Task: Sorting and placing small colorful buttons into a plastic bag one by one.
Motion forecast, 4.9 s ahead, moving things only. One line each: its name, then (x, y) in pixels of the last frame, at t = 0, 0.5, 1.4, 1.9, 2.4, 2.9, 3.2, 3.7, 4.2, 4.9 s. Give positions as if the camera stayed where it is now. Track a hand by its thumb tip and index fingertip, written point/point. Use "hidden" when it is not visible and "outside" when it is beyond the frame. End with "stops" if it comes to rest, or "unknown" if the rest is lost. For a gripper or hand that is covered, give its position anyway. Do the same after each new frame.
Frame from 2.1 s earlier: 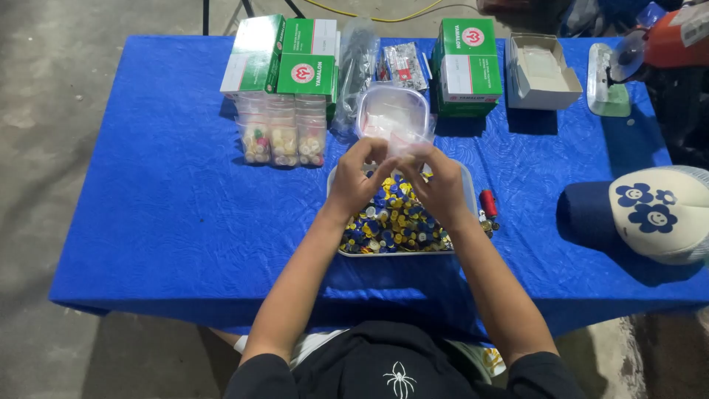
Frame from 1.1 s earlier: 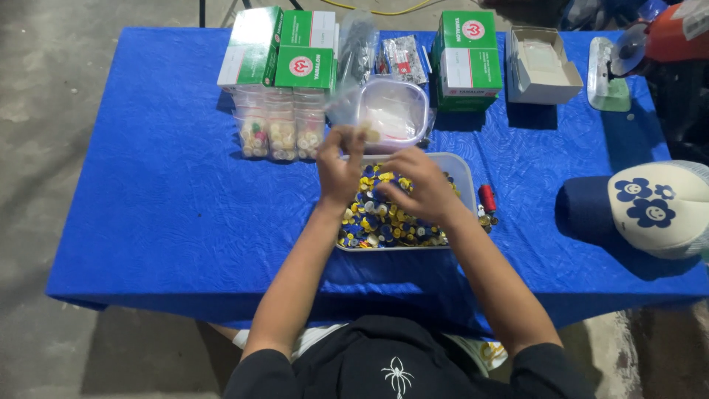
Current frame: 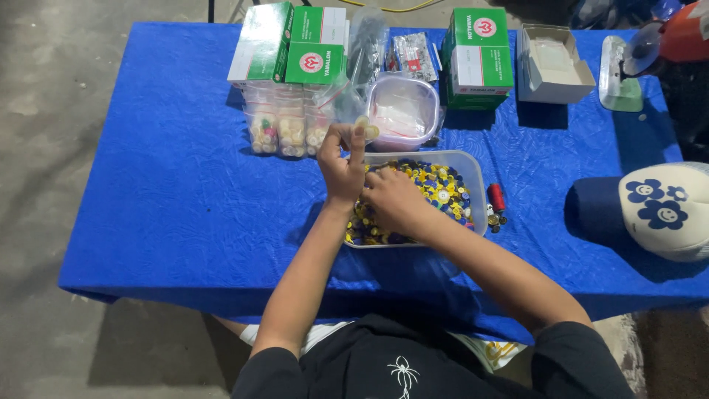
small clear zip bag with buttons: (354, 114) (356, 117) (333, 121) (331, 120) (352, 120) (364, 121) (380, 131) (394, 152) (403, 165) (403, 161)
white button: hidden hidden hidden hidden (418, 192) (422, 191) (423, 191) (432, 184) (447, 158) hidden
left hand: (358, 125)/(355, 146) (364, 125)/(359, 146) (341, 132)/(337, 126) (341, 130)/(335, 125) (355, 139)/(358, 124) (365, 143)/(374, 123) (384, 153)/(387, 121) (409, 163)/(402, 138) (414, 180)/(411, 144) (417, 176)/(401, 155)
right hand: (378, 213)/(370, 197) (410, 190)/(399, 183) (359, 194)/(354, 185) (361, 187)/(357, 183) (421, 193)/(407, 188) (426, 196)/(415, 180) (426, 195)/(418, 183) (433, 187)/(428, 184) (447, 160)/(446, 160) (433, 164)/(429, 149)

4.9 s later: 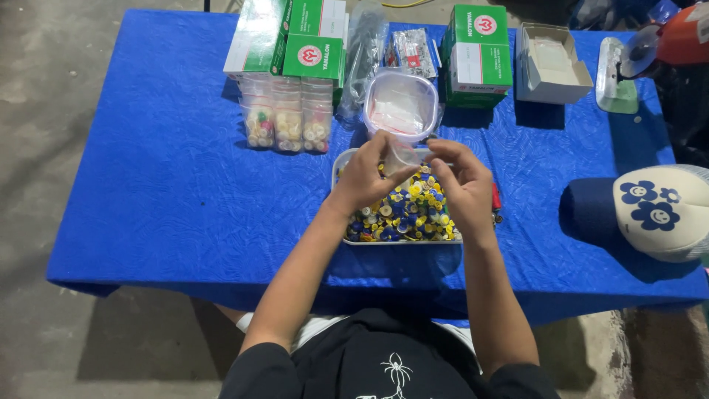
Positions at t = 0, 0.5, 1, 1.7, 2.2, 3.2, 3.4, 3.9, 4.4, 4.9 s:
small clear zip bag with buttons: (402, 156) (409, 164) (379, 131) (382, 137) (378, 131) (376, 133) (378, 133) (400, 158) (402, 160) (394, 177)
pink button: hidden hidden hidden (388, 186) (388, 186) (390, 182) (390, 182) (434, 148) hidden hidden
left hand: (416, 171)/(401, 150) (420, 184)/(399, 163) (403, 140)/(384, 147) (388, 140)/(373, 153) (386, 138)/(376, 132) (379, 140)/(382, 116) (380, 141)/(384, 116) (417, 173)/(406, 141) (419, 179)/(399, 153) (417, 175)/(389, 164)
right hand: (433, 160)/(429, 144) (408, 183)/(416, 156) (403, 201)/(399, 191) (400, 217)/(388, 202) (418, 188)/(407, 178) (382, 193)/(377, 184) (385, 182)/(385, 171) (443, 144)/(445, 133) (433, 156)/(414, 142) (396, 200)/(405, 200)

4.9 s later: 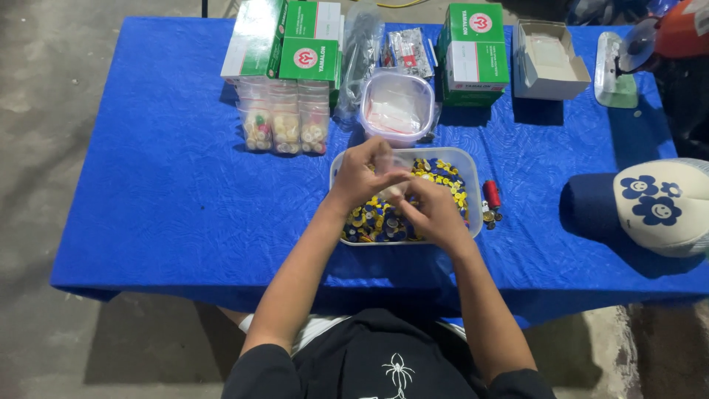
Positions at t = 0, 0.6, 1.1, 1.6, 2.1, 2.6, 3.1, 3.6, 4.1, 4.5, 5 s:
small clear zip bag with buttons: (390, 177) (423, 108) (405, 127) (414, 132) (407, 134) (408, 133) (406, 138) (384, 120) stops
pink button: hidden hidden (414, 121) (415, 125) (416, 130) (417, 131) (417, 135) (388, 110) stops
left hand: (412, 175)/(385, 164) (428, 124)/(412, 119) (413, 129)/(395, 137) (413, 141)/(406, 133) (418, 142)/(401, 143) (421, 145)/(407, 137) (418, 145)/(403, 144) (390, 111)/(385, 117) (391, 111)/(379, 119) stops
right hand: (392, 200)/(402, 200) (417, 118)/(418, 113) (404, 142)/(412, 152) (407, 144)/(414, 138) (411, 152)/(414, 147) (412, 141)/(414, 140) (419, 133)/(416, 136) (428, 152)/(429, 149) (426, 202)/(413, 187) (421, 207)/(406, 191) (421, 201)/(410, 195)

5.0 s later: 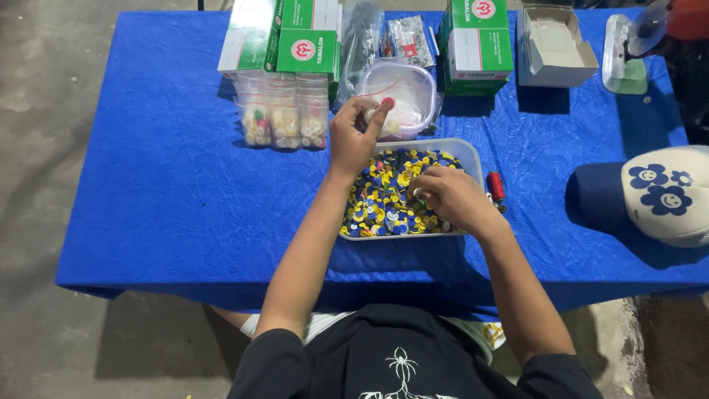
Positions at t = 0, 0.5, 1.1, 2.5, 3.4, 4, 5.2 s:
small clear zip bag with buttons: (381, 111) (386, 149) (374, 171) (375, 169) (349, 155) (347, 152) (355, 154)
pink button: (388, 103) (394, 142) (381, 167) (383, 170) (357, 149) (356, 147) (362, 153)
left hand: (391, 105)/(380, 115) (400, 145)/(383, 149) (388, 172)/(370, 174) (385, 176)/(374, 174) (360, 151)/(351, 153) (362, 150)/(354, 151) (365, 154)/(355, 157)
right hand: (423, 194)/(412, 189) (426, 197)/(416, 189) (429, 197)/(423, 195) (400, 146)/(398, 144) (343, 225)/(344, 206) (384, 197)/(377, 194) (370, 205)/(368, 202)

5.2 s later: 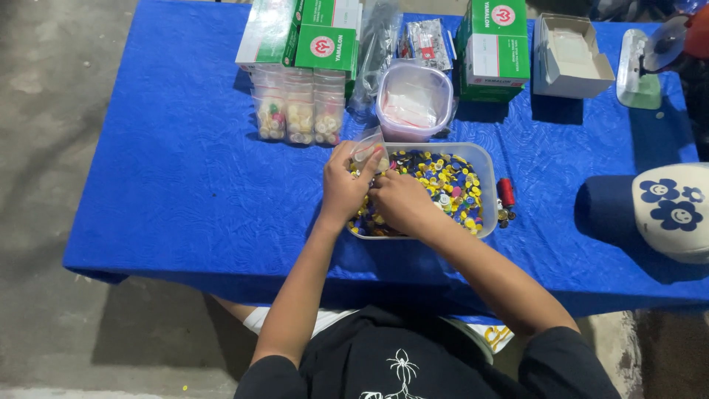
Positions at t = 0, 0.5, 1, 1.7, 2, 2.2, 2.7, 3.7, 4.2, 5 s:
small clear zip bag with buttons: (370, 152) (376, 159) (400, 179) (400, 176) (399, 175) (394, 172) (409, 182) (391, 168) (400, 174) (403, 180)
pink button: (378, 151) hidden hidden hidden hidden hidden (415, 190) (400, 173) (405, 181) (413, 193)
left hand: (381, 152)/(370, 155) (386, 161)/(371, 164) (403, 186)/(384, 181) (403, 185)/(389, 179) (402, 185)/(392, 179) (404, 182)/(391, 171) (410, 205)/(407, 177) (395, 176)/(388, 172) (404, 189)/(394, 180) (409, 192)/(401, 177)
right hand: (379, 204)/(378, 201) (438, 166)/(434, 155) (445, 168)/(444, 154) (416, 159)/(411, 155) (412, 163)/(405, 155) (426, 172)/(424, 155) (416, 197)/(417, 177) (453, 173)/(448, 167) (435, 159)/(433, 155) (410, 189)/(407, 185)

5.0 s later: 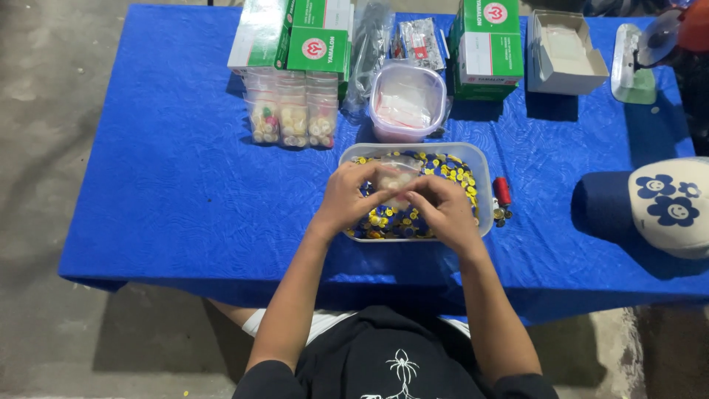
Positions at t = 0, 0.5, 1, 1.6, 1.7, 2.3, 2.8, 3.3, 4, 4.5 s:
small clear zip bag with buttons: (397, 183) (329, 135) (261, 124) (263, 123) (263, 123) (266, 129) stops
empty small clear zip bag: hidden hidden hidden hidden hidden (407, 103) (417, 179) (414, 184) (417, 190) (419, 183)
pink button: (408, 195) (342, 144) (267, 139) (270, 137) stops
left hand: (404, 194)/(395, 179) (335, 143)/(327, 143) (257, 134)/(253, 128) (275, 149)/(241, 113) (276, 147)/(242, 112) (426, 142)/(418, 102) (413, 190)/(419, 180) (412, 197)/(415, 182) (417, 193)/(415, 190) (417, 192)/(420, 186)
right hand: (405, 191)/(402, 187) (419, 187)/(417, 182) (416, 190)/(412, 184) (415, 190)/(410, 184) (415, 190)/(410, 184) (414, 189)/(410, 183) (411, 191)/(415, 185) (428, 184)/(427, 179) (412, 193)/(425, 199) (420, 185)/(424, 193)

